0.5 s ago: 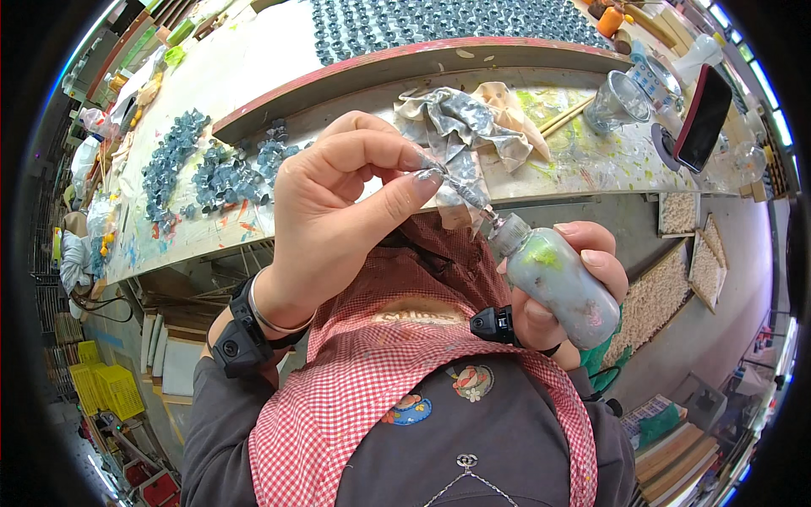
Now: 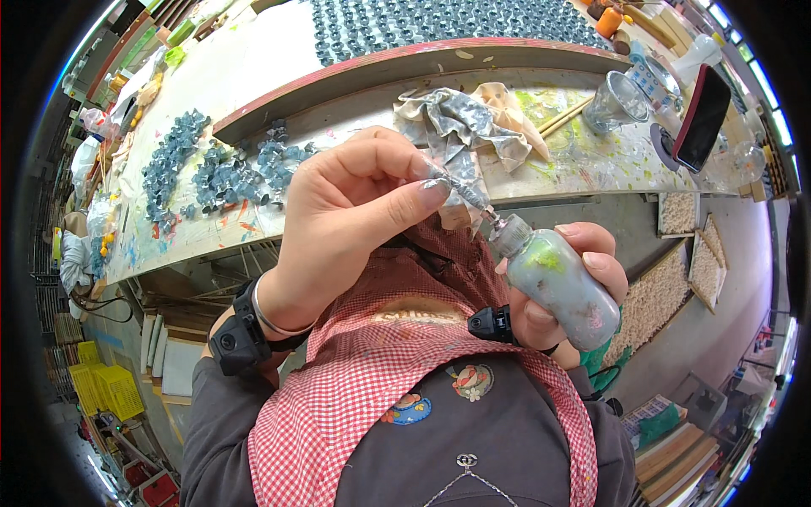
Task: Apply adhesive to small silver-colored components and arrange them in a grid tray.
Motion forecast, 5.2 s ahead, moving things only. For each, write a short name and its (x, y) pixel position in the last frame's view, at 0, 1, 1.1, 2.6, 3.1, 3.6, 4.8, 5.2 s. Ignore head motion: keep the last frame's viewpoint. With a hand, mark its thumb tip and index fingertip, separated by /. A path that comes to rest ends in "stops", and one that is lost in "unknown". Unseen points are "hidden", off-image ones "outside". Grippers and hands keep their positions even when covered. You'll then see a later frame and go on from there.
translucent glue squeeze bottle: (555, 281) (549, 205) (548, 204) (540, 192) (539, 187) (539, 186) (535, 181) (569, 205)
small silver-blue flower component: (440, 176) (462, 196) (462, 196) (482, 193) (492, 197) (467, 189) (490, 173) (493, 152)
left hand: (434, 204)/(433, 182) (449, 205)/(451, 193) (449, 207)/(451, 195) (457, 208)/(468, 182) (476, 211)/(478, 197) (456, 215)/(468, 170) (470, 180)/(479, 165) (485, 168)/(488, 156)
right hand: (521, 323)/(592, 249) (590, 210)/(551, 167) (589, 207)/(549, 165) (580, 180)/(533, 159) (580, 175)/(536, 152) (582, 176)/(540, 157) (576, 174)/(537, 154) (591, 220)/(557, 164)

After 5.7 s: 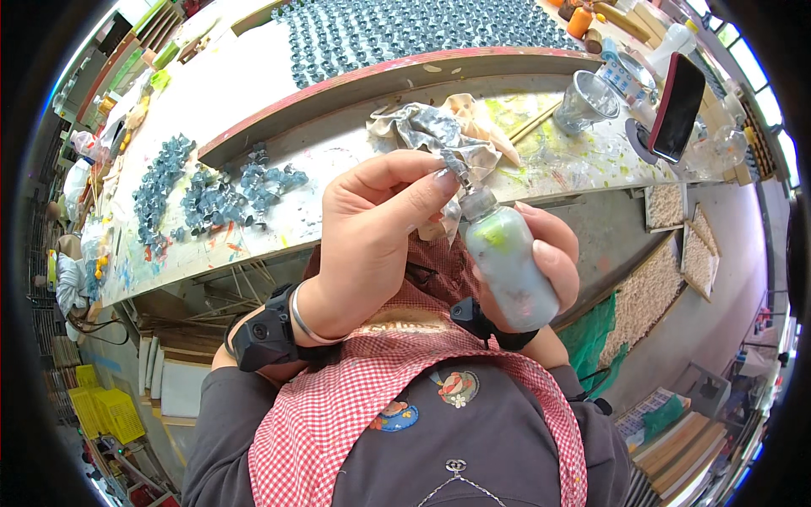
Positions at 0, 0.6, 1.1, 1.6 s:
translucent glue squeeze bottle: (508, 262) (502, 263) (544, 257) (535, 260)
small silver-blue flower component: (452, 165) (471, 172) (495, 183) (473, 179)
left hand: (436, 183)/(445, 164) (442, 216)/(463, 179) (447, 231)/(490, 189) (452, 185)/(467, 180)
right hand: (479, 265)/(539, 246) (485, 273)/(501, 264) (494, 265)/(567, 237) (490, 276)/(561, 233)

